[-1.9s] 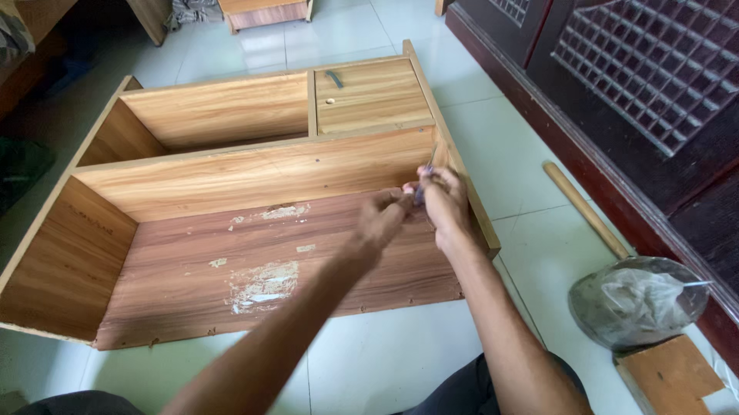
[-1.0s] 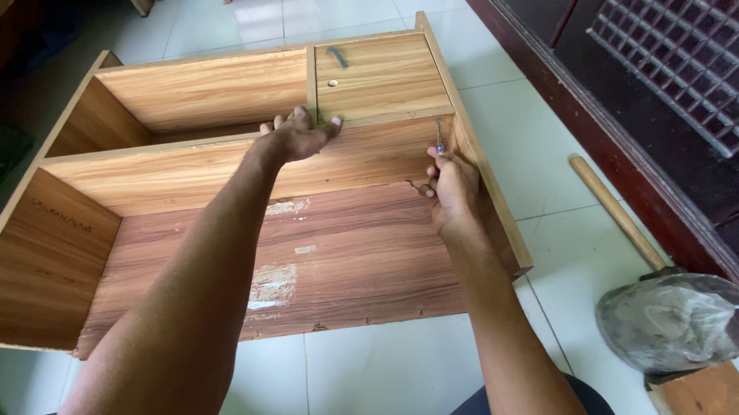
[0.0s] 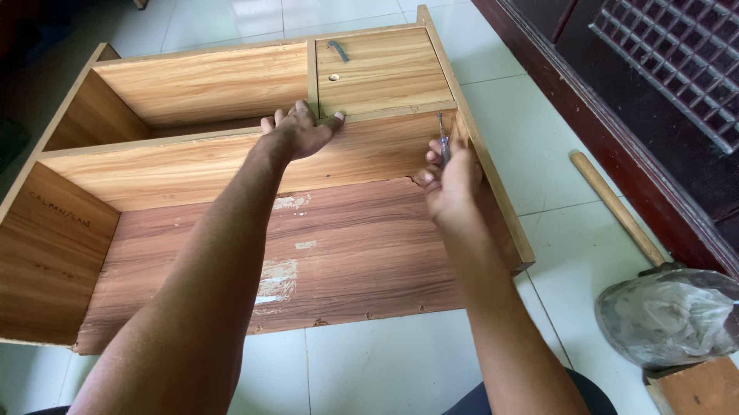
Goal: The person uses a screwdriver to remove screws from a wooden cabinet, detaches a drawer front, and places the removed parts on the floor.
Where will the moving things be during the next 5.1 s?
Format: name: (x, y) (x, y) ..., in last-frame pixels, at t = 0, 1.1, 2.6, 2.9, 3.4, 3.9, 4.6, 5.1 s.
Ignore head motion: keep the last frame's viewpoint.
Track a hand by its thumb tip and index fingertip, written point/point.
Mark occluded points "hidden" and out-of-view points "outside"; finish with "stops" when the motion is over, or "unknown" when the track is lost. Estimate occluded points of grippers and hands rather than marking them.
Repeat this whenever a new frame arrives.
right hand: (458, 142)/(440, 145) (449, 140)/(440, 141) (442, 136)/(433, 132) (445, 140)/(445, 140) (457, 142)/(444, 141) (436, 138)/(436, 137) stops

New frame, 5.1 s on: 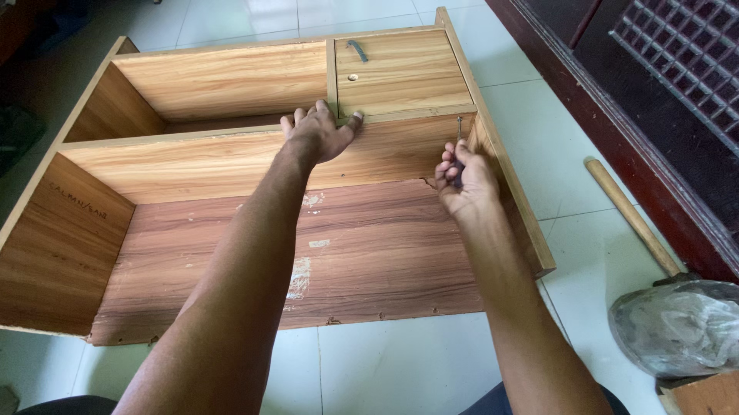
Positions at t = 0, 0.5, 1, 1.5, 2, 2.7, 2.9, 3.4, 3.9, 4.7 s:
purple-handled screwdriver: (458, 150) (461, 149) (452, 154) (443, 142) (512, 99) (484, 171) (458, 217) (375, 277) hidden hidden
wooden cabinet: (278, 176) (278, 176) (278, 176) (278, 176) (278, 176) (254, 159) (260, 166) (270, 184) (260, 187) (311, 259)
wooden drawer front with metal handle: (400, 73) (400, 73) (400, 73) (400, 73) (400, 73) (369, 77) (374, 100) (366, 157) (370, 164) (328, 284)
left hand: (359, 115)/(321, 108) (364, 110)/(317, 98) (361, 40)/(336, 51) (352, 25)/(329, 28) (345, 35)/(309, 32) (348, 108)/(308, 88) (339, 111)/(303, 89) (306, 150)/(247, 127) (329, 179)/(302, 170) (281, 255)/(259, 220)
right hand: (460, 147)/(451, 150) (458, 142)/(449, 137) (458, 145)/(448, 152) (451, 142)/(448, 141) (495, 105)/(496, 100) (445, 192)/(461, 154) (418, 237)/(446, 201) (370, 259)/(387, 261) (438, 199)/(471, 160) (394, 370)/(428, 360)

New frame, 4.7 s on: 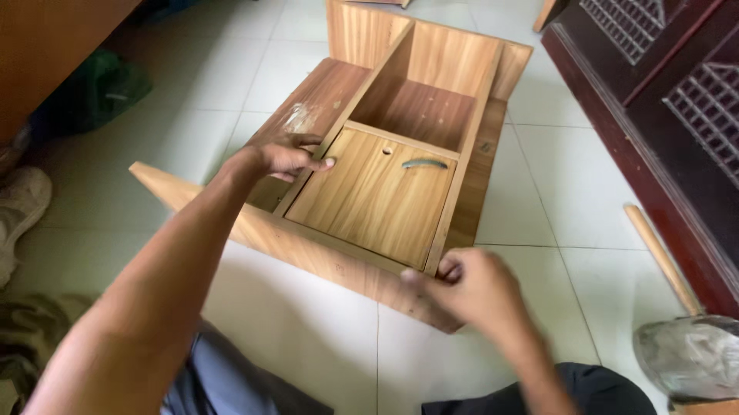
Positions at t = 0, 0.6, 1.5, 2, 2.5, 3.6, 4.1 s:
purple-handled screwdriver: hidden (476, 274) (469, 276) (483, 261) (511, 248) (509, 245) (506, 244)
wooden cabinet: (369, 161) (367, 162) (372, 167) (371, 160) (380, 156) (385, 136) (385, 136)
wooden drawer front with metal handle: (374, 196) (366, 195) (373, 194) (378, 195) (399, 184) (407, 162) (407, 162)
left hand: (337, 164)/(321, 136) (318, 177)/(312, 161) (326, 166)/(280, 179) (317, 184)/(274, 199) (346, 176)/(306, 203) (353, 168)/(307, 195) (351, 169)/(307, 196)
right hand: (416, 278)/(447, 284) (475, 275)/(457, 267) (468, 271)/(472, 292) (484, 259)/(484, 274) (511, 250)/(505, 253) (499, 256)/(501, 267) (504, 245)/(525, 265)

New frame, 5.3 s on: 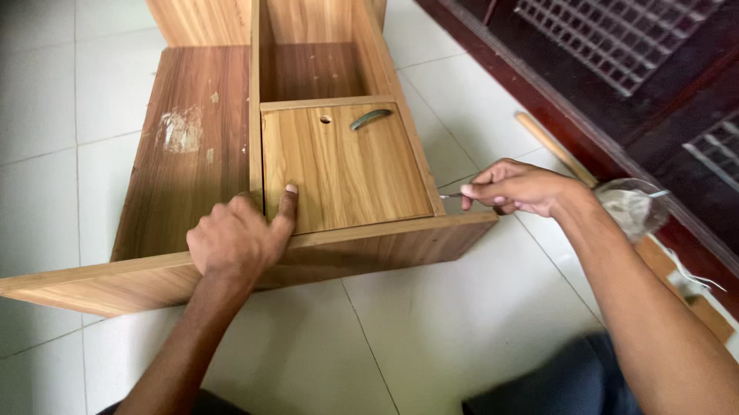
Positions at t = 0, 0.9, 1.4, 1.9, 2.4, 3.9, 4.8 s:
wooden drawer front with metal handle: (343, 166) (343, 166) (343, 166) (343, 166) (343, 166) (343, 166) (329, 160)
left hand: (293, 199)/(250, 241) (298, 177)/(248, 213) (299, 172)/(250, 207) (306, 165)/(263, 201) (300, 168)/(256, 215) (289, 162)/(250, 193) (389, 99)/(360, 108)
right hand: (469, 193)/(473, 212) (458, 198)/(469, 213) (461, 182)/(463, 198) (470, 188)/(470, 205) (462, 190)/(462, 207) (465, 184)/(477, 204) (463, 187)/(470, 209)

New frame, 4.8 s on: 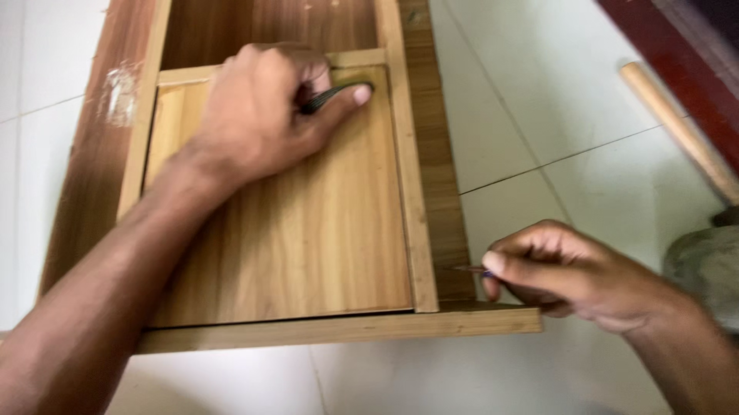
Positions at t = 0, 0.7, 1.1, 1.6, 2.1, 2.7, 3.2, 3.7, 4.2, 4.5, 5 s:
purple-handled screwdriver: (491, 272) (487, 283) (487, 272) (492, 281) (492, 272) (481, 279) (495, 274) (486, 282) (493, 270) (482, 286) (497, 272)
left hand: (359, 98)/(303, 121) (356, 86)/(301, 113) (346, 79)/(294, 111) (345, 80)/(291, 108) (352, 83)/(300, 110) (354, 81)/(297, 112) (354, 76)/(295, 111) (356, 77)/(294, 106) (357, 80)/(293, 113) (348, 79)/(292, 111) (356, 75)/(300, 106)
right hand: (494, 262)/(504, 301) (497, 282)/(524, 315) (489, 287)/(495, 297) (483, 266)/(516, 313) (491, 283)/(493, 300) (479, 273)/(507, 307) (491, 301)/(485, 290) (489, 261)/(494, 297) (498, 269)/(489, 266) (482, 269)/(500, 302) (492, 285)/(488, 272)

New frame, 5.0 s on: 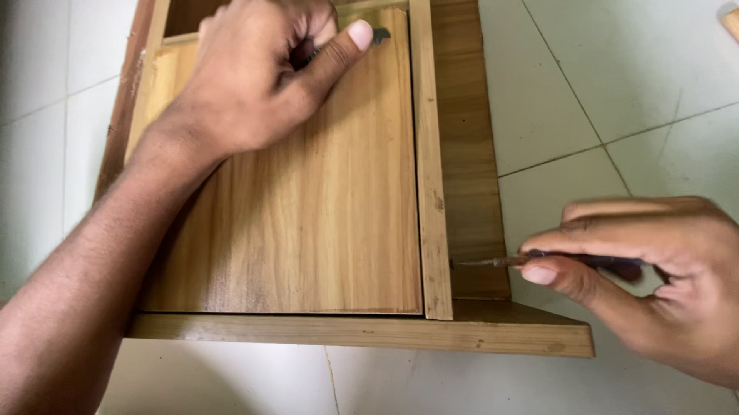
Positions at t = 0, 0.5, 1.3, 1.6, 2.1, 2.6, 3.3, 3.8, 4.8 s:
purple-handled screwdriver: (540, 259) (528, 273) (525, 261) (526, 270) (540, 266) (532, 276) (533, 273) (536, 279) (540, 276)
left hand: (363, 28)/(302, 70) (356, 31)/(295, 71) (350, 29)/(288, 75) (353, 25)/(286, 71) (358, 34)/(294, 73) (356, 33)/(287, 74) stops
right hand: (533, 274)/(529, 260) (531, 250)/(551, 296) (515, 273)/(515, 263) (541, 259)/(550, 297) (548, 285)/(534, 256) (545, 257)/(543, 298) (531, 267)/(527, 274) (555, 269)/(561, 294) (553, 281)/(549, 293)

